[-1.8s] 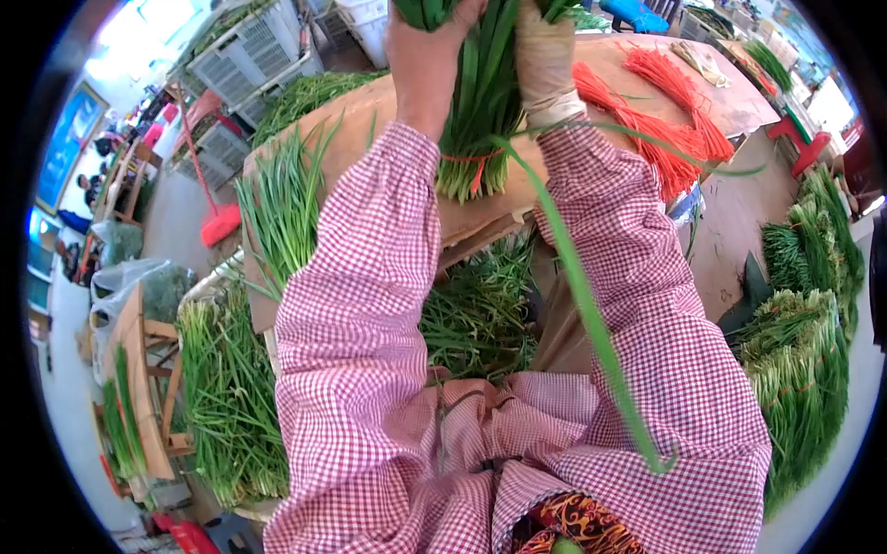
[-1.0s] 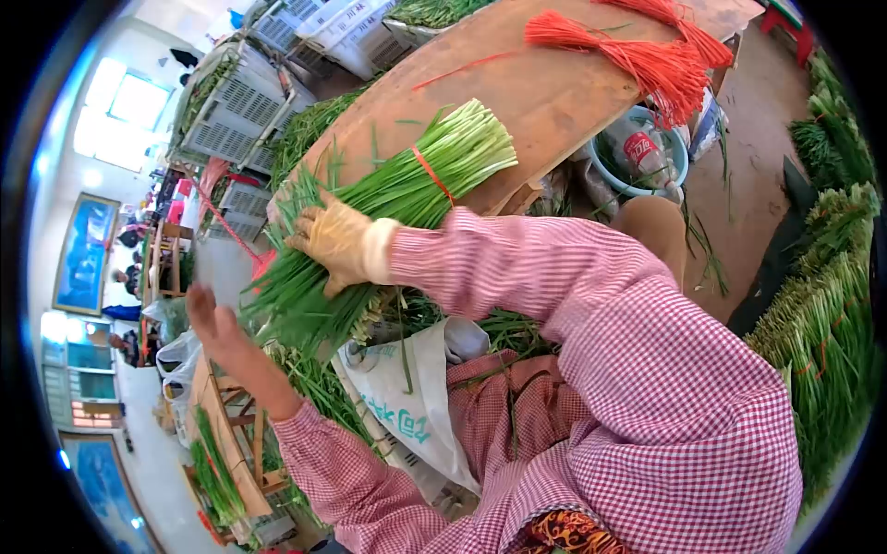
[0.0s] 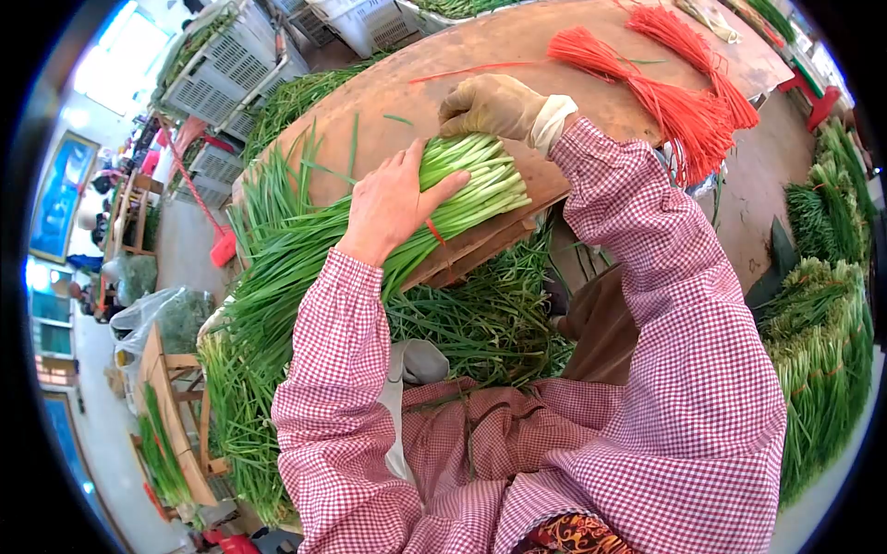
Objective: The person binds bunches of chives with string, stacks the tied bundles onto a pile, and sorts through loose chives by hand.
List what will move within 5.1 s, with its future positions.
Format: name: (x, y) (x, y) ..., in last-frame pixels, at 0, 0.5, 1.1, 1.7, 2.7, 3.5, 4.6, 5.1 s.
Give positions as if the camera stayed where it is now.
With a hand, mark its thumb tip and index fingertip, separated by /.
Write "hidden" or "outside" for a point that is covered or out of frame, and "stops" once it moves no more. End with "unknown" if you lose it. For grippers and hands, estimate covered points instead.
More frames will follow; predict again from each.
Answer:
chive bundle tied with red string: (360, 233) (360, 232) (360, 214) (362, 214) (333, 234) (343, 233) (368, 209) (357, 220)
left hand: (463, 180)/(415, 143) (460, 177)/(414, 141) (484, 216)/(447, 122) (474, 205)/(452, 123) (436, 232)/(397, 145) (433, 235)/(405, 152) (466, 195)/(435, 122) (463, 189)/(430, 125)
right hand: (446, 131)/(452, 124) (709, 195)/(695, 192) (488, 98)/(460, 110) (492, 138)/(495, 125) (468, 160)/(485, 151) (477, 171)/(481, 159) (485, 108)/(479, 112) (551, 111)/(542, 99)

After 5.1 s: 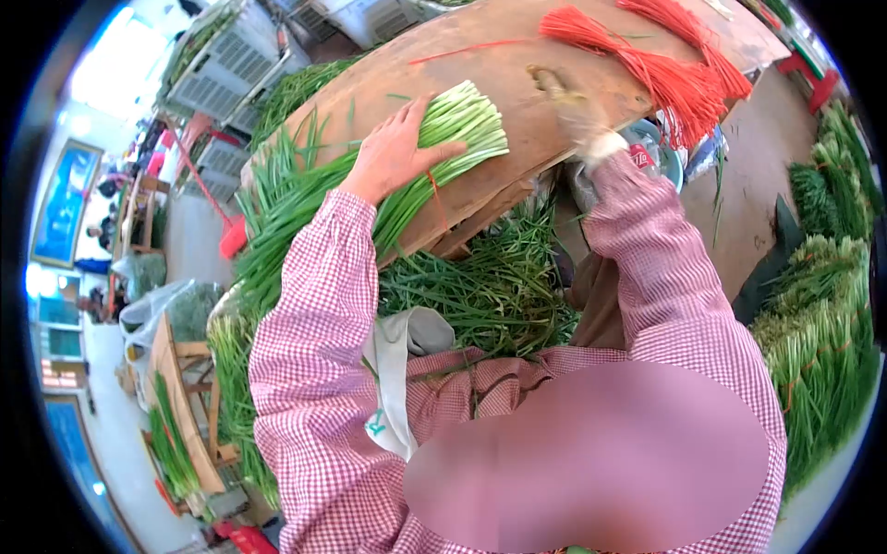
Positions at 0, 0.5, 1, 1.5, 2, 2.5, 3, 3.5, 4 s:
chive bundle tied with red string: (360, 180) (349, 198) (340, 194) (337, 194) (341, 193) (341, 195) (343, 207) stops
left hand: (459, 147)/(427, 93) (418, 199)/(411, 131) (411, 196)/(409, 124) (411, 197)/(405, 122) (421, 187)/(407, 118) (430, 186)/(399, 115) (418, 168)/(396, 129) (367, 225)/(340, 163) (374, 218)/(360, 163)
right hand: (541, 79)/(532, 69) (447, 214)/(437, 193) (430, 203)/(425, 187) (430, 193)/(415, 190) (434, 172)/(426, 190) (432, 203)/(431, 212) (410, 156)/(406, 178) (503, 245)/(497, 248) (410, 194)/(412, 205)

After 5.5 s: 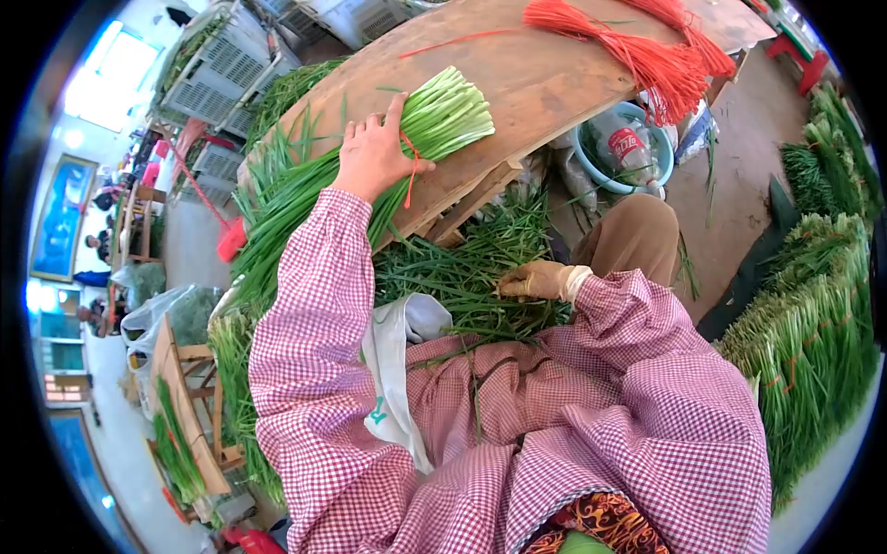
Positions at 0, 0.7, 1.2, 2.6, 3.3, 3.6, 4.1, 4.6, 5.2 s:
chive bundle tied with red string: (353, 169) hidden hidden hidden (611, 190) (530, 165) (457, 187) (433, 193) (451, 199)
right hand: (503, 292)/(502, 282) (512, 300)/(514, 286) (523, 285)/(521, 276) (666, 234)/(623, 231) (602, 198)/(462, 176) (600, 181)/(520, 150) (483, 284)/(477, 219) (451, 248)/(483, 165) (496, 202)/(497, 179)

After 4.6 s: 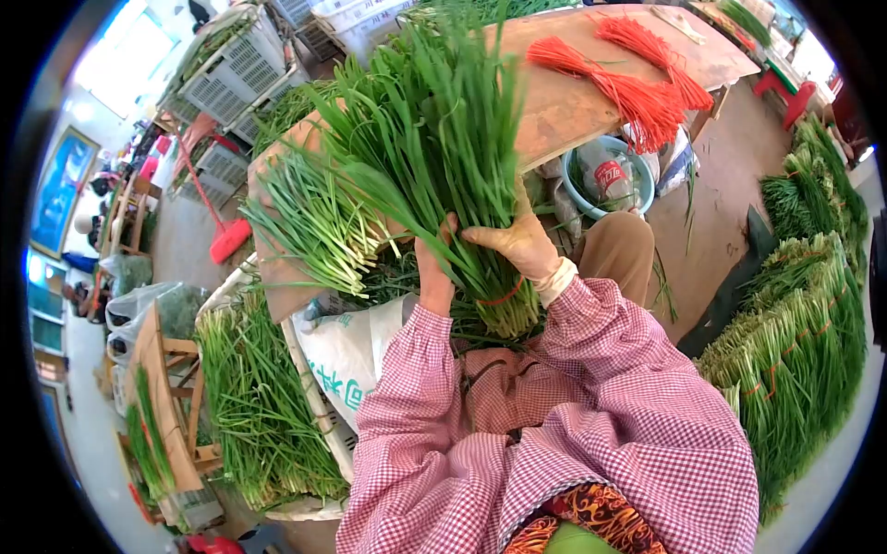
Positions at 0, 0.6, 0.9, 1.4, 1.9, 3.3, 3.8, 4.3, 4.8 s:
chive bundle tied with red string: (455, 187) (466, 198) (476, 198) (466, 205) (465, 217) (446, 207) (462, 209) (477, 209) (494, 207)
left hand: (446, 212)/(450, 208) (426, 224)/(434, 214) (431, 225)/(440, 214) (433, 230)/(442, 218) (431, 230)/(437, 218) (406, 239)/(418, 223) (430, 237)/(420, 223) (432, 238)/(425, 222) (420, 260)/(418, 249)
right hand: (469, 232)/(499, 169) (507, 202)/(508, 185) (508, 205)/(507, 188) (514, 196)/(513, 178) (557, 220)/(572, 175) (538, 203)/(552, 160) (501, 213)/(500, 193) (522, 207)/(524, 192) (525, 206)/(527, 189)

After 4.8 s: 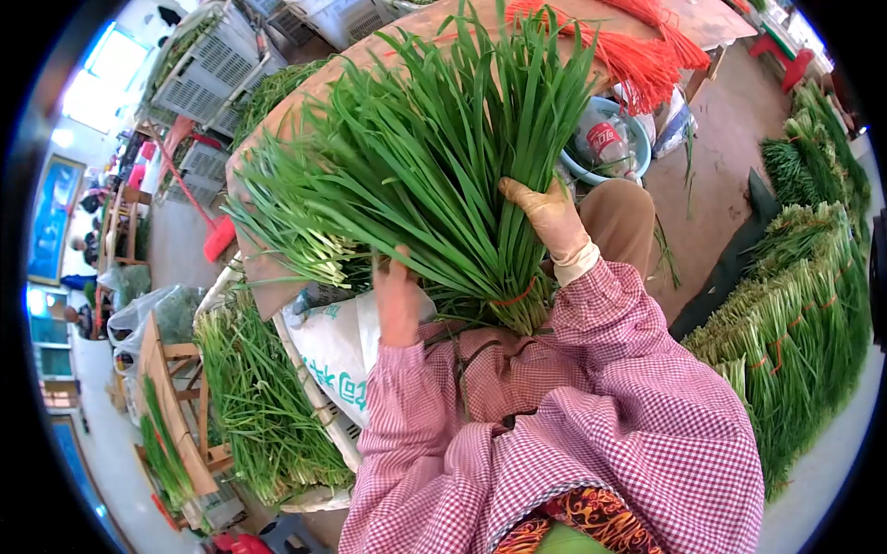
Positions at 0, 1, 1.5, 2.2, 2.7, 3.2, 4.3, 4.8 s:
chive bundle tied with red string: (471, 187) (482, 173) (481, 174) (481, 173) (478, 177) (333, 136) (476, 174) (472, 201)
left hand: (398, 250)/(398, 236) (441, 198)/(417, 171) (467, 174)/(452, 165) (443, 176)/(438, 173) (470, 287)/(436, 263) (399, 182)/(419, 147) (396, 211)/(434, 189) (454, 226)/(432, 207)
right hand: (504, 183)/(507, 164) (514, 175)/(518, 163) (510, 176)/(513, 162) (513, 180)/(517, 169) (516, 177)/(518, 163) (348, 268)/(344, 178) (541, 219)/(503, 214) (504, 247)/(494, 225)

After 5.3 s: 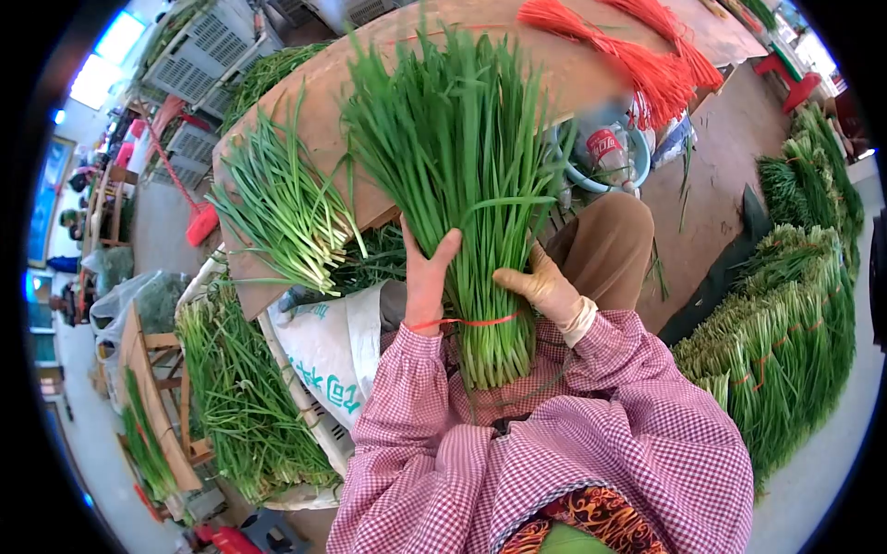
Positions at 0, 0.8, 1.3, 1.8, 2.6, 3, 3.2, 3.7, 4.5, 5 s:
chive bundle tied with red string: (478, 222) (470, 224) (472, 220) (473, 217) (468, 220) (474, 213) (472, 216) (465, 225) stops
left hand: (456, 234)/(418, 206) (433, 240)/(431, 227) (430, 238)/(431, 223) (449, 215)/(383, 188) (426, 224)/(349, 203) (434, 119)/(415, 94) (426, 109)/(407, 103) (329, 243)/(345, 229) (308, 260)/(329, 260) (415, 243)/(433, 227)
right hand: (495, 278)/(504, 226) (504, 206)/(508, 183) (503, 210)/(508, 183) (488, 222)/(497, 186) (491, 209)/(493, 191) (487, 213)/(488, 195) unknown

